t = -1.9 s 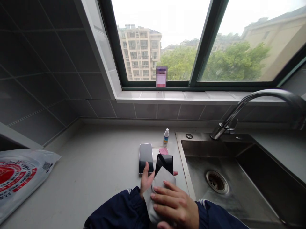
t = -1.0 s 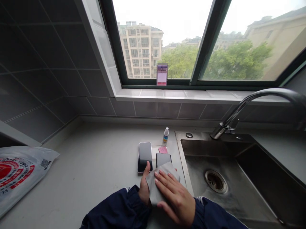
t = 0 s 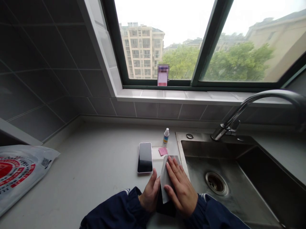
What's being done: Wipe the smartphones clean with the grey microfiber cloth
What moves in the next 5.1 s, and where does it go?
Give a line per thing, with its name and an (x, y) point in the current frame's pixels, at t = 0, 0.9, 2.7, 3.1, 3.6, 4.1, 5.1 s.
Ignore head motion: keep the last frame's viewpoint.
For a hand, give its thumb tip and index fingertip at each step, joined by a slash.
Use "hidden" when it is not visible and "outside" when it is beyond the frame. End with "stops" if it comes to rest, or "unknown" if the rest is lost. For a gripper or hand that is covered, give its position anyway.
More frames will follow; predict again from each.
white smartphone with oval camera module: (167, 184) (165, 179) hidden (160, 175) (162, 179) (167, 184) (166, 179)
grey microfiber cloth: (168, 177) (160, 189) (167, 180) (162, 188) (165, 183) (168, 178) (164, 184)
left hand: (158, 168)/(174, 166) (150, 161)/(176, 172) unknown
right hand: (168, 184)/(167, 164) outside/(153, 199) (173, 185)/(168, 166) (172, 217)/(162, 189) (170, 196)/(162, 174) (168, 189)/(166, 165) (163, 211)/(156, 181)

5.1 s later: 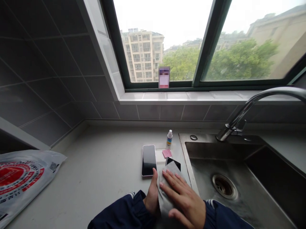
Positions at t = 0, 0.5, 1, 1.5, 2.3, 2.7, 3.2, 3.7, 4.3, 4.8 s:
white smartphone with oval camera module: (171, 183) (171, 186) (172, 188) (172, 190) (172, 192) (172, 194) (171, 189) (173, 194) (172, 192) (169, 184)
grey microfiber cloth: (169, 188) (169, 186) (171, 187) (171, 188) (170, 188) (172, 179) (171, 184) (173, 180) (172, 185) (167, 188)
left hand: (156, 167)/(181, 174) (156, 168)/(179, 170) (159, 168)/(179, 174) (159, 169)/(177, 173) (162, 169)/(182, 175) (163, 171)/(179, 169) (162, 168)/(181, 172) (163, 173)/(180, 170) (161, 170)/(179, 171) (155, 165)/(181, 182)
right hand: (169, 216)/(161, 184) (171, 205)/(164, 179) (172, 204)/(164, 182) (173, 199)/(164, 183) (172, 203)/(162, 186) (176, 188)/(169, 171) (174, 193)/(166, 178) (175, 192)/(169, 171) (172, 201)/(165, 178) (169, 228)/(159, 198)

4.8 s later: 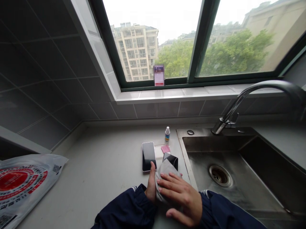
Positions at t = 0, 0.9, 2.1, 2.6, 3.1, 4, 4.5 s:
white smartphone with oval camera module: (167, 177) (171, 185) (171, 179) (170, 184) (171, 185) (170, 178) (171, 183)
grey microfiber cloth: (165, 181) (170, 172) (168, 182) (171, 173) (171, 170) (166, 182) (170, 182)
left hand: (154, 161)/(178, 175) (160, 167)/(179, 164) (156, 162)/(183, 176) (161, 164)/(177, 163) (164, 165)/(178, 160) (152, 161)/(181, 174) (157, 164)/(177, 166)
right hand: (169, 215)/(159, 190) (173, 181)/(169, 163) (170, 211)/(160, 192) (172, 183)/(167, 166) (173, 179)/(170, 161) (170, 218)/(159, 196) (171, 189)/(163, 176)

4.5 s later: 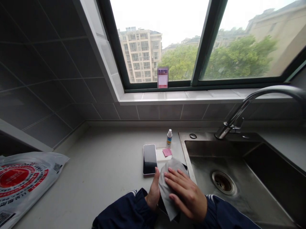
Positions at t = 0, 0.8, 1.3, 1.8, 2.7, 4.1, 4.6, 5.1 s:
white smartphone with oval camera module: (173, 188) (173, 190) (169, 180) (168, 178) (171, 179) (174, 189) (173, 188) (168, 181)
grey microfiber cloth: (171, 186) (174, 174) (173, 180) (167, 190) (164, 186) (175, 173) (180, 170) (181, 169)
left hand: (158, 167)/(179, 170) (166, 170)/(183, 168) (158, 164)/(178, 167) (156, 163)/(177, 172) (156, 165)/(181, 177) (164, 173)/(188, 192) (162, 168)/(189, 191) (161, 166)/(178, 176)
right hand: (173, 194)/(165, 180) (177, 181)/(174, 162) (178, 187)/(170, 175) (175, 205)/(165, 198) (168, 207)/(161, 202) (181, 177)/(176, 161) (186, 165)/(185, 160) (187, 164)/(185, 159)

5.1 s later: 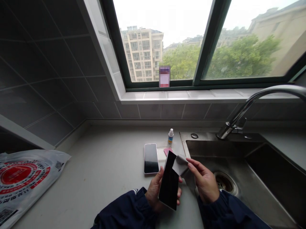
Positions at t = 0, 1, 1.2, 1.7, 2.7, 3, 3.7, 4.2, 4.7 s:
grey microfiber cloth: (183, 169) (192, 163) (183, 168) (174, 166) (173, 169) (170, 184) (172, 166) (175, 160) (168, 187)
left hand: (162, 165)/(180, 175) (171, 175)/(171, 162) (165, 167)/(179, 167) (161, 165)/(176, 164) unknown
right hand: (189, 163)/(187, 159) (199, 160)/(198, 153) (181, 187)/(174, 170) (173, 189)/(169, 169) (172, 194)/(167, 173) (172, 207)/(163, 187) (172, 191)/(169, 169) (177, 181)/(175, 162) (169, 218)/(160, 195)

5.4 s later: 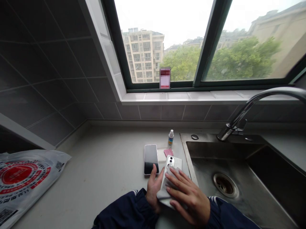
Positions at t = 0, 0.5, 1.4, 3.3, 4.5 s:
grey microfiber cloth: (169, 186) (174, 167) (169, 188) (171, 175) (165, 193)
right hand: (174, 199)/(166, 190) (176, 184)/(174, 165) (168, 216)/(161, 192) (168, 206)/(164, 177) (173, 209)/(163, 197)

